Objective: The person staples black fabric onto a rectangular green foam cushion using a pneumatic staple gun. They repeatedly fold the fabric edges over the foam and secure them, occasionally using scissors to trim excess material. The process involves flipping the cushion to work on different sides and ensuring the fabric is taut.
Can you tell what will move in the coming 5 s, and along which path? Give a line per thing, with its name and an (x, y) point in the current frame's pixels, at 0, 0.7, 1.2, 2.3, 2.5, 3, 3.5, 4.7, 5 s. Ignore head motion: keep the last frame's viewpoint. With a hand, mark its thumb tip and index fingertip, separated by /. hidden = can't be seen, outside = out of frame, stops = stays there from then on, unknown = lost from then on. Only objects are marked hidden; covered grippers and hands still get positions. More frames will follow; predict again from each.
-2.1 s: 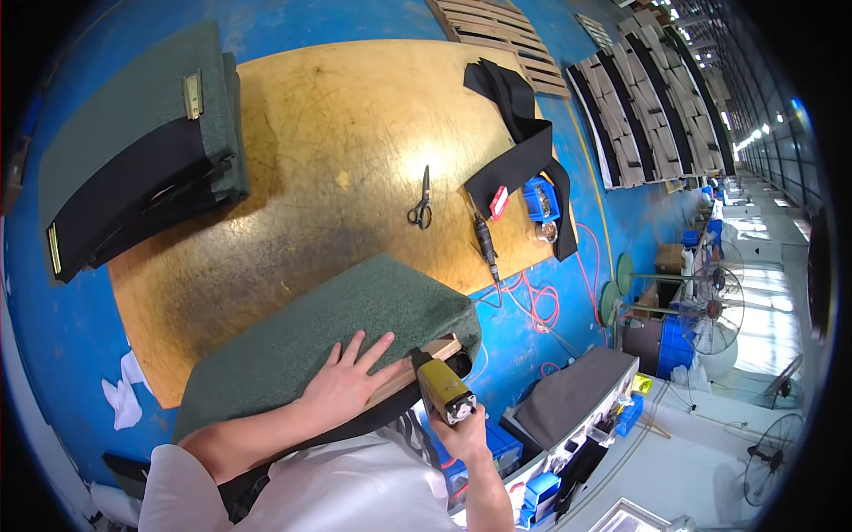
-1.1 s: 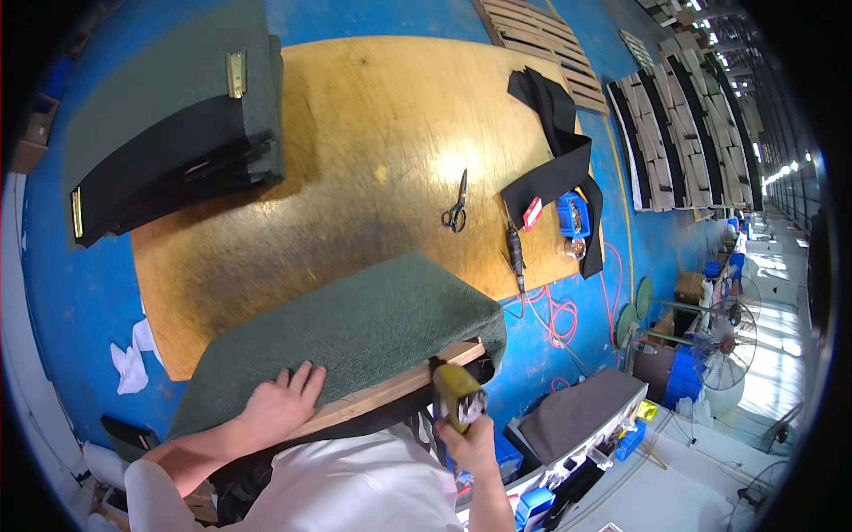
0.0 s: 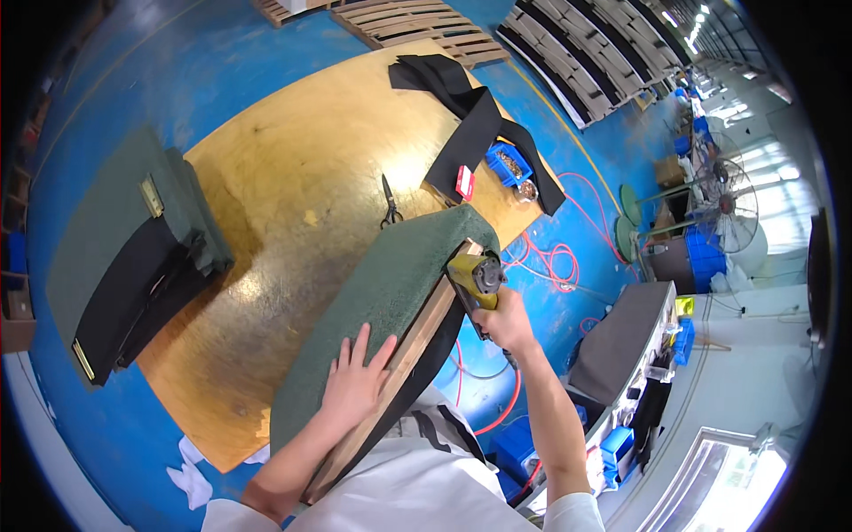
yellow pneumatic staple gun: (475, 279) (438, 375) (413, 416) (423, 352) (428, 345) (375, 410) (358, 433) (367, 429) (359, 462)
green cushion panel with black fabric and wooden frame: (379, 326) (380, 335) (372, 338) (362, 346) (358, 351) (342, 349) (338, 352) (321, 371) (322, 376)
left hand: (383, 375)/(392, 338) (377, 395)/(397, 368) (375, 413)/(378, 397) (320, 357)/(321, 343) (321, 392)/(332, 360) (309, 425)/(326, 395) (315, 435)/(323, 421) (299, 443)/(306, 407) (304, 466)/(299, 437)
right hand: (477, 313)/(482, 302) (447, 407)/(444, 377) (431, 442)/(417, 411) (425, 383)/(431, 363) (423, 377)/(432, 364) (376, 439)/(379, 424) (364, 466)/(367, 444) (357, 458)/(370, 460) (357, 492)/(356, 460)

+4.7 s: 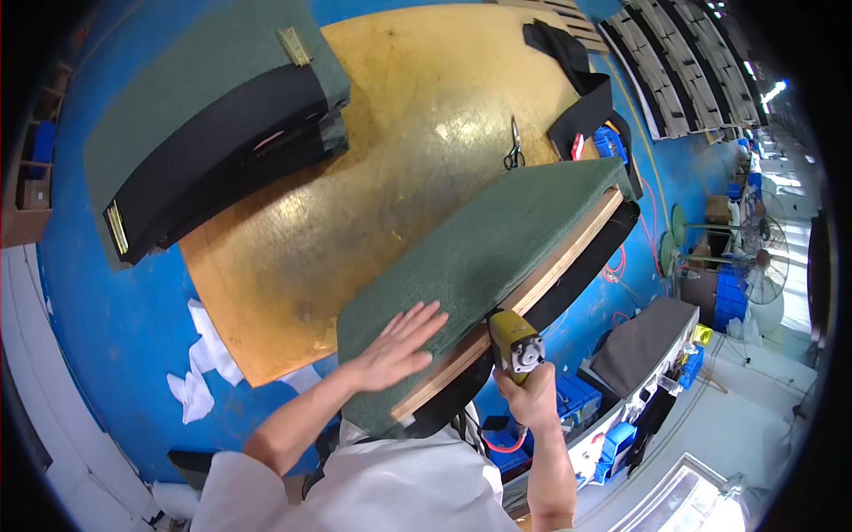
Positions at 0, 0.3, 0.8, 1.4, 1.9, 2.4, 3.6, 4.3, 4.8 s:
yellow pneumatic staple gun: (514, 342) (492, 379) (450, 403) (440, 422) (446, 409) (482, 419) (578, 336) (606, 343) (610, 324)
green cushion panel with black fabric and wooden frame: (479, 273) (478, 276) (476, 274) (475, 278) (477, 279) (481, 278) (513, 245) (529, 260) (529, 260)
small red and white staple box: (578, 146) (578, 146) (578, 146) (578, 146) (578, 146) (578, 146) (578, 146) (593, 161) (586, 164)
left hand: (430, 352)/(441, 311) (420, 382)/(427, 345) (393, 397)/(410, 380) (393, 410)/(400, 390) (405, 390)/(406, 340) (390, 383)/(392, 348) (551, 242)/(534, 205) (573, 181)/(573, 179) (565, 174)/(559, 169)
right hand: (497, 373)/(506, 377) (482, 413)/(488, 376) (448, 431)/(452, 403) (444, 446)/(445, 415) (447, 435)/(451, 408) (467, 453)/(471, 419) (572, 345)/(570, 349) (599, 349)/(597, 353) (606, 331)/(601, 335)

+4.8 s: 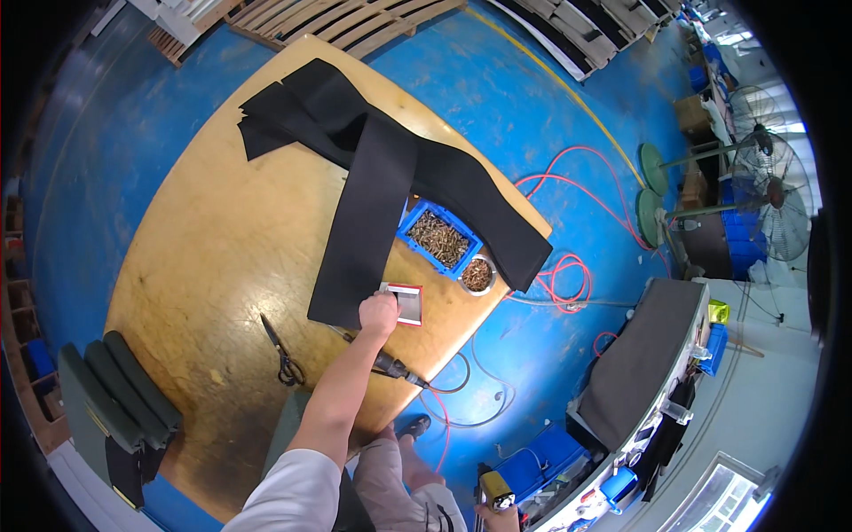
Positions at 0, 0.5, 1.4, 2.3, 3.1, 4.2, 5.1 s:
yellow pneumatic staple gun: (495, 489) (486, 485) hidden outside outside outside outside
green cushion panel with black fabric and wooden frame: (349, 499) (349, 499) (349, 499) (349, 499) (299, 452) (308, 486) (304, 490)
small red and white staple box: (403, 303) (398, 302) (362, 311) stops
left hand: (398, 306)/(387, 303) (386, 297)/(383, 292) outside outside (237, 516)/(238, 497) outside outside
right hand: (478, 509)/(480, 505) (471, 502)/(475, 501) outside/(421, 524) outside outside outside outside

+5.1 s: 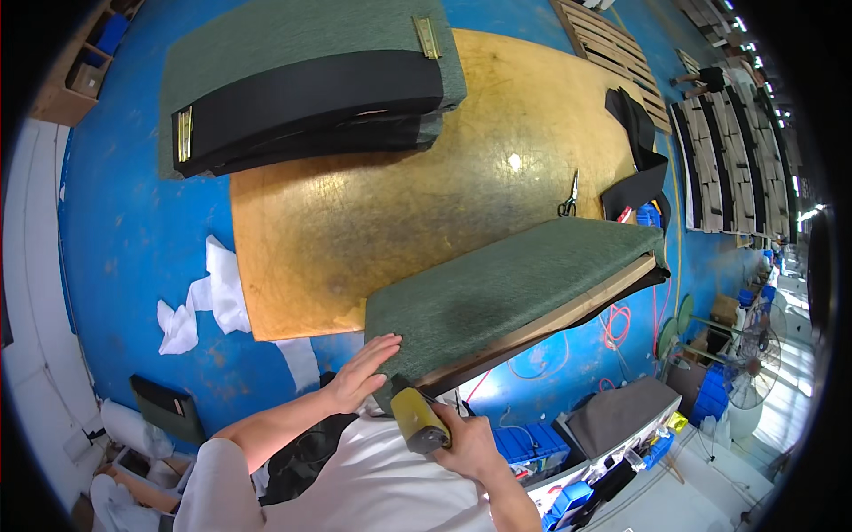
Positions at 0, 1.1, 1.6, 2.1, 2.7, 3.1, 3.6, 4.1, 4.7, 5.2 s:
yellow pneumatic staple gun: (418, 419) (401, 425) (539, 379) (547, 315) (550, 255) (550, 226) stops
green cushion panel with black fabric and wooden frame: (513, 295) (508, 298) (521, 276) (595, 251) (496, 231) (419, 277) (424, 254) (459, 282) (457, 297) (488, 275)
left hand: (385, 378)/(397, 347) (378, 376)/(401, 349) (367, 360)/(377, 326) (491, 340)/(491, 278) (468, 428)/(417, 418) (494, 391)/(439, 407) (525, 280)/(466, 299) (452, 294)/(457, 265) (467, 339)/(444, 319) (453, 314)/(433, 305)
right hand: (429, 443)/(434, 408) (420, 445)/(421, 415) (522, 403)/(525, 393) (539, 327)/(541, 319) (554, 259)/(554, 245) (460, 304)/(448, 268) (449, 286)/(448, 241) (508, 272)/(493, 265) (506, 334)/(508, 304) (492, 309)/(499, 300)

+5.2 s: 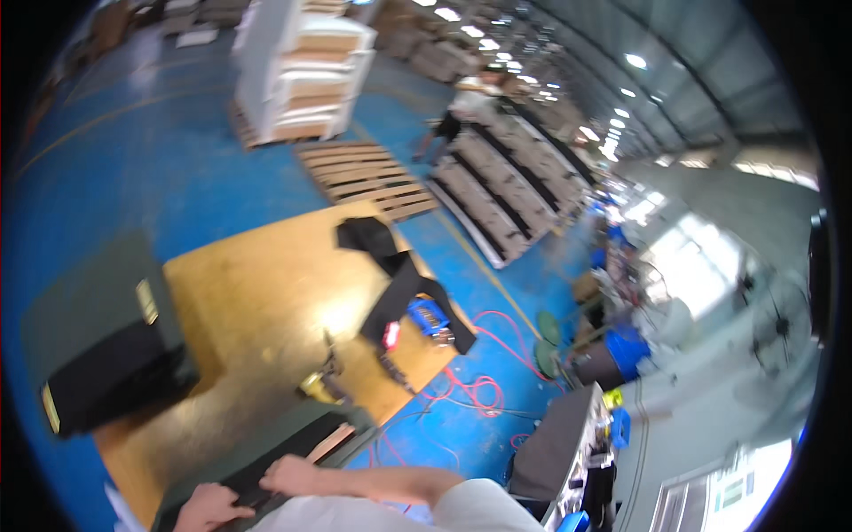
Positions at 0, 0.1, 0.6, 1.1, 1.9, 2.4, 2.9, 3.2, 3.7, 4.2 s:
yellow pneumatic staple gun: (321, 388) (321, 388) (321, 388) (311, 393) (335, 506) (303, 513) outside (284, 527) (276, 424) (265, 440)
green cushion panel with black fabric and wooden frame: (266, 465) (283, 453) (267, 467) (275, 469) (259, 479) (253, 480) (246, 483) (244, 484) (258, 465) (241, 474)
left hand: (247, 507)/(235, 505) (242, 473)/(242, 473) (257, 504)/(245, 480) (256, 514)/(239, 492) (284, 500)/(262, 479) (278, 500)/(261, 477) (253, 520)/(239, 492) outside/(216, 509) (265, 515)/(241, 473) outside/(196, 520)
right hand: (275, 491)/(276, 483) (269, 489)/(270, 481) (344, 418)/(338, 416) (318, 414)/(318, 400) (334, 524)/(336, 511) outside outside outside/(299, 525) (302, 451)/(295, 420) outside/(184, 520)

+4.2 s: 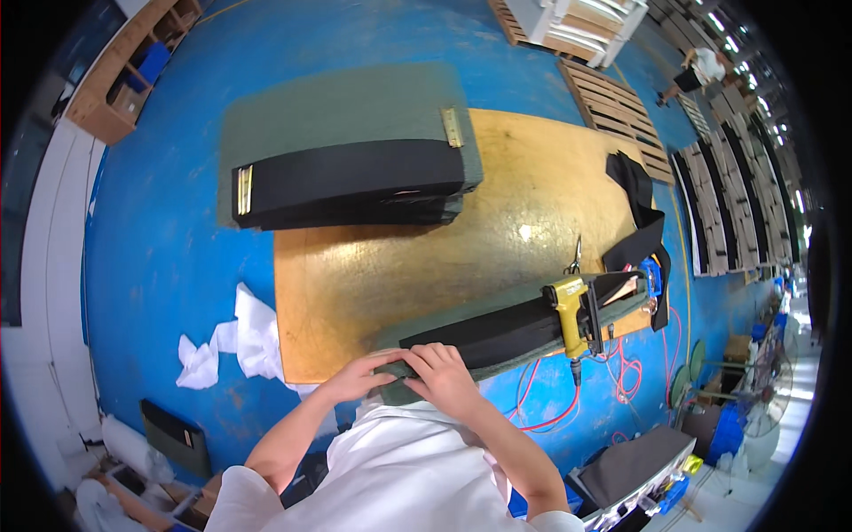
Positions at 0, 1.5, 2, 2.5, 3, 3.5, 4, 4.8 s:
yellow pneumatic staple gun: (570, 309) (530, 340) (433, 402) (453, 403) (541, 397) (540, 407) (516, 388) (428, 413)
green cushion panel with black fabric and wooden frame: (506, 330) (488, 335) (487, 334) (491, 337) (526, 330) (520, 330) (519, 330) (506, 336)
left hand: (393, 380)/(403, 357) (411, 386)/(401, 350) (409, 391)/(403, 355) (399, 401)/(405, 361) (506, 335)/(513, 325) (470, 371)/(485, 335) (470, 378)/(478, 341) (401, 400)/(405, 365)
right hand: (414, 383)/(408, 355) (523, 374)/(533, 358) (449, 430)/(446, 399) (461, 430)/(461, 401) (517, 415)/(517, 417) (516, 425)/(518, 424) (497, 412)/(501, 417) (432, 441)/(442, 414)

